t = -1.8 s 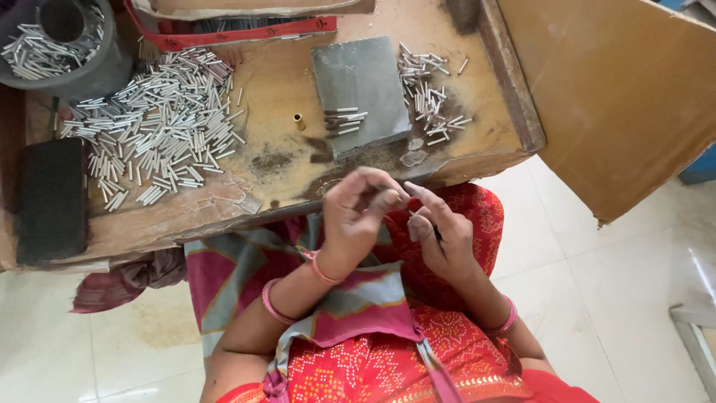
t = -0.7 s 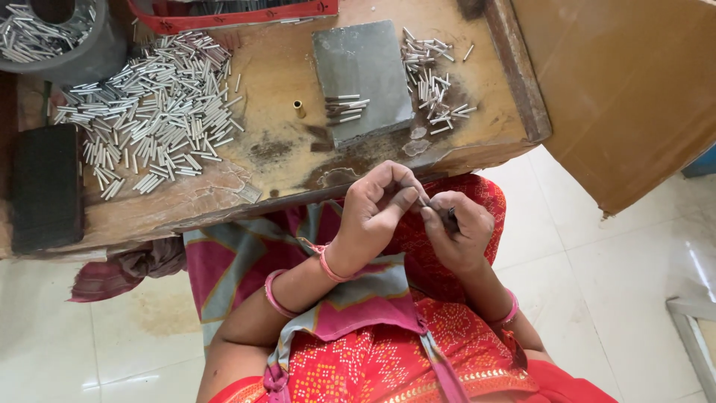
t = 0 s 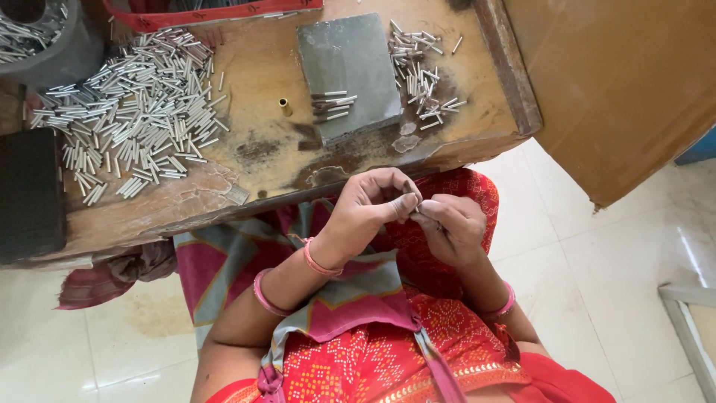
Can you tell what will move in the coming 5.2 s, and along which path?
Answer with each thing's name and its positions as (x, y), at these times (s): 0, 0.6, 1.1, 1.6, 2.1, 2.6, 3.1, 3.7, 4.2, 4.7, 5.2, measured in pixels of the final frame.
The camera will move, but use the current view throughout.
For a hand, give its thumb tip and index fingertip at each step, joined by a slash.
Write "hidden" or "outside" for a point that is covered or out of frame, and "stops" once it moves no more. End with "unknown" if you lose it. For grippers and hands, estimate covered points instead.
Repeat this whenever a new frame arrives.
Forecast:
small brush head with silver ferrule: (416, 206) (418, 208) (423, 206) (422, 210) (420, 208) (336, 99) hidden hidden hidden hidden hidden
small brush head with silver ferrule: hidden hidden hidden hidden hidden (435, 123) (433, 105) (420, 134) (416, 174) (425, 196) (431, 198)
thin dark metal tool: (435, 218) (439, 225) (443, 223) (447, 227) (446, 228) hidden hidden hidden hidden hidden (457, 215)
left hand: (413, 198)/(414, 201) (412, 200)/(409, 195) (416, 206)/(416, 199) (418, 208)/(414, 201) (413, 204)/(412, 201) (333, 104)/(330, 95) (428, 116)/(426, 106) (412, 117)/(410, 118) (412, 160)/(407, 158) (419, 187)/(415, 186) (417, 192)/(422, 186)
right hand: (415, 212)/(423, 209) (421, 213)/(426, 211) (425, 208)/(426, 205) (428, 213)/(431, 212) (426, 214)/(430, 212) (443, 128)/(440, 123) (436, 119)/(440, 114) (442, 150)/(428, 119) (425, 180)/(424, 144) (424, 200)/(432, 196) (436, 202)/(442, 200)

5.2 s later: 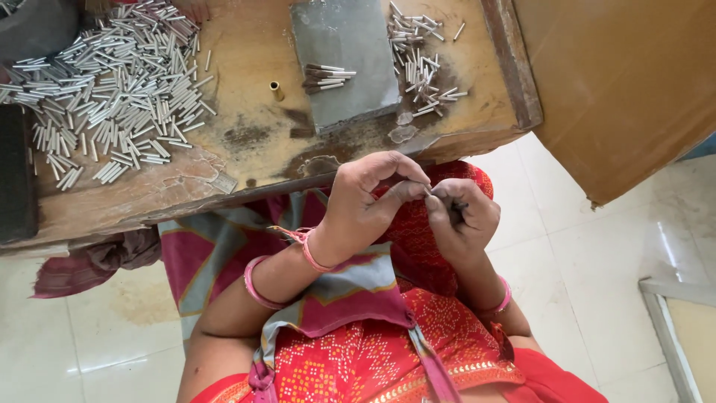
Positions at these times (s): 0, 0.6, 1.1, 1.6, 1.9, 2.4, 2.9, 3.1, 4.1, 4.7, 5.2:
small brush head with silver ferrule: (428, 191) (431, 193) (431, 194) (427, 196) (422, 198) (420, 184) (348, 79) hidden hidden hidden hidden
small brush head with silver ferrule: hidden hidden hidden hidden hidden hidden (460, 90) (443, 97) (417, 149) (417, 182) (417, 200)
thin dark metal tool: (454, 209) (453, 212) (460, 211) (456, 221) (449, 221) (487, 171) (470, 109) (474, 102) hidden (449, 214) (444, 217)
left hand: (415, 185)/(421, 179) (418, 188)/(422, 180) (420, 193)/(425, 164) (419, 185)/(417, 185) (422, 197)/(419, 190) (422, 195)/(418, 188) (349, 85)/(347, 72) (424, 123)/(428, 108) (409, 140)/(409, 136) (406, 178)/(408, 172) (403, 190)/(409, 186)
right hand: (433, 195)/(439, 194) (437, 197)/(441, 196) (437, 195)/(446, 195) (431, 202)/(443, 203) (428, 203)/(435, 204) (464, 167)/(455, 172) (463, 96)/(469, 88) (455, 108)/(458, 103) (434, 160)/(434, 134) (424, 197)/(421, 181) (425, 208)/(432, 204)

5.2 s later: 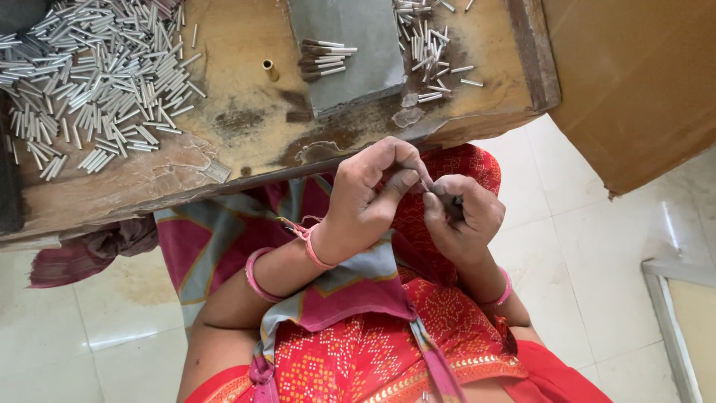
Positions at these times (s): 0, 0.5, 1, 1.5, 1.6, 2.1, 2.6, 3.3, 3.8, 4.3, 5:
small brush head with silver ferrule: (424, 186) (431, 186) (423, 189) (425, 182) (429, 184) (406, 149) (375, 121) (329, 80) stops
small brush head with silver ferrule: (469, 82) (469, 82) (469, 82) (469, 82) (469, 82) (469, 82) (463, 101) (423, 143) (415, 171) (407, 165) (419, 175)
thin dark metal tool: (452, 204) (456, 203) (452, 206) (448, 209) (456, 207) (475, 160) (489, 120) hidden hidden hidden (449, 193)
left hand: (409, 176)/(415, 172) (417, 179)/(419, 175) (418, 180)/(422, 181) (426, 191)/(414, 187) (428, 192)/(413, 184) (402, 155)/(398, 147) (377, 97)/(374, 84) (418, 143)/(420, 136) (411, 167)/(413, 163) (395, 161)/(397, 151) (412, 171)/(412, 162)
right hand: (431, 193)/(439, 190) (435, 190)/(443, 187) (423, 204)/(430, 202) (420, 199)/(433, 197) (435, 193)/(440, 189) (456, 132)/(455, 137) (469, 107)/(478, 104) (441, 159)/(435, 136) (428, 183)/(428, 144) (428, 185)/(414, 161) (426, 179)/(430, 178)

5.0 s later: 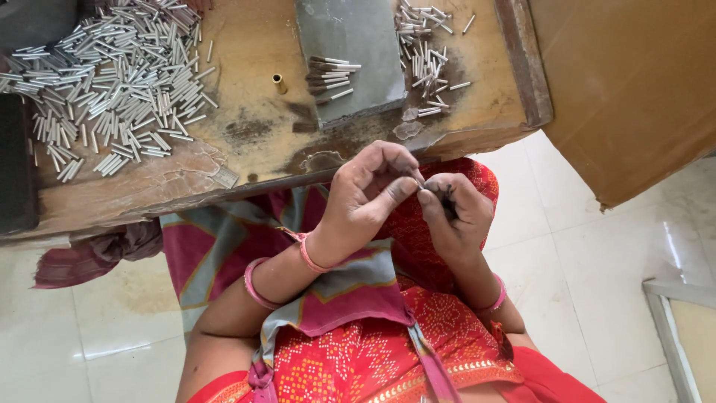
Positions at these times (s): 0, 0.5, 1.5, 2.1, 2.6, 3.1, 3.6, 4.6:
small brush head with silver ferrule: (418, 182) (407, 189) (393, 161) hidden hidden hidden hidden hidden
small brush head with silver ferrule: hidden hidden hidden (438, 94) (410, 134) (416, 154) (407, 182) (423, 181)
thin dark metal tool: (447, 204) (434, 206) hidden (472, 117) hidden hidden hidden (449, 200)
left hand: (412, 181)/(412, 173) (410, 185)/(403, 184) (391, 164)/(388, 156) (409, 92)/(409, 77) (403, 141)/(398, 134) (411, 140)/(408, 142) (410, 177)/(401, 176) (415, 182)/(415, 175)
right hand: (425, 189)/(429, 188) (410, 196)/(422, 191) (436, 141)/(438, 141) (449, 105)/(452, 96) (469, 108)/(473, 83) (433, 165)/(426, 148) (418, 188)/(416, 157) (428, 186)/(431, 187)

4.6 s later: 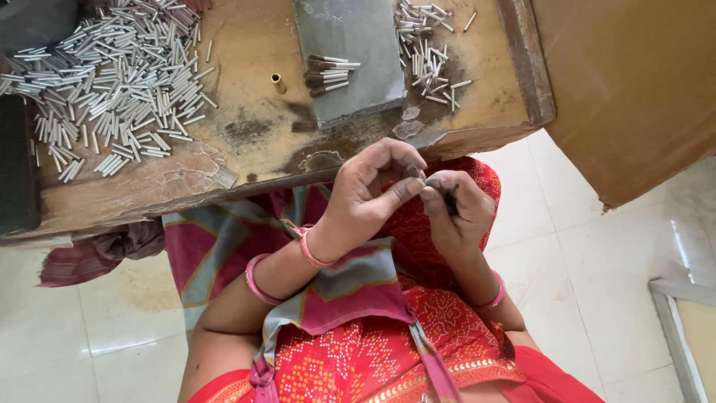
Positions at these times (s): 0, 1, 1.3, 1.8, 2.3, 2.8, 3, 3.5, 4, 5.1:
small brush head with silver ferrule: (423, 180) (419, 190) (417, 186) (344, 69) hidden hidden hidden hidden hidden hidden
small brush head with silver ferrule: (452, 98) (452, 98) (452, 98) (459, 92) (440, 79) (423, 136) (413, 159) (422, 180) (425, 188) (426, 193)
thin dark metal tool: (450, 199) (443, 208) (439, 202) (471, 114) hidden hidden hidden (450, 196) (446, 208) (447, 214)
left hand: (415, 181)/(414, 175) (413, 181)/(408, 174) (408, 184)/(404, 175) (349, 77)/(348, 63) (434, 74)/(434, 71) (420, 130)/(421, 125) (409, 159)/(410, 154) (415, 179)/(417, 173) (417, 182)/(420, 178) (415, 189)/(418, 177)
right hand: (428, 186)/(431, 186) (424, 195)/(429, 192) (417, 188)/(421, 187) (463, 99)/(467, 93) (454, 94)/(452, 78) (440, 146)/(438, 108) (428, 179)/(423, 135) (428, 184)/(436, 184) (425, 193)/(433, 192) (427, 196)/(435, 196)

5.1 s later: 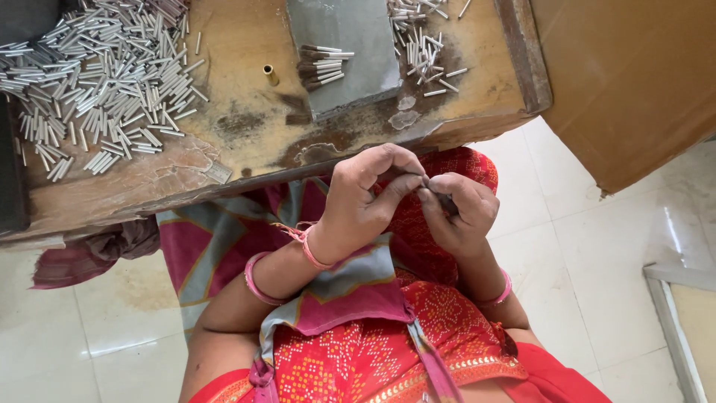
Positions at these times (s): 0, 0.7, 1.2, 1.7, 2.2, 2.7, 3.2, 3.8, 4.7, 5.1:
small brush head with silver ferrule: (424, 181) (411, 176) (416, 187) (365, 109) (322, 84) stops
small brush head with silver ferrule: (446, 84) (446, 84) (446, 84) (469, 77) (454, 76) (430, 85) (411, 145) (423, 166) (429, 179) (426, 180)
thin dark metal tool: (445, 203) (444, 204) (444, 205) (461, 151) (479, 94) hidden hidden (453, 184) (451, 196) (451, 198)
left hand: (413, 177)/(416, 165) (409, 178)/(411, 174) (416, 181)/(410, 175) (357, 115)/(355, 106) (437, 104)/(442, 85) (420, 69)/(417, 66) (411, 138)/(406, 134) (414, 164)/(416, 159) (423, 173)/(417, 167) (420, 174)/(414, 168)
right hand: (425, 186)/(433, 185) (412, 202)/(421, 199) (424, 193)/(431, 190) (467, 81)/(475, 79) (452, 93)/(460, 81) (451, 100)/(441, 81) (426, 154)/(426, 120) (428, 175)/(435, 173) (431, 182)/(438, 180) (429, 182)/(435, 181)

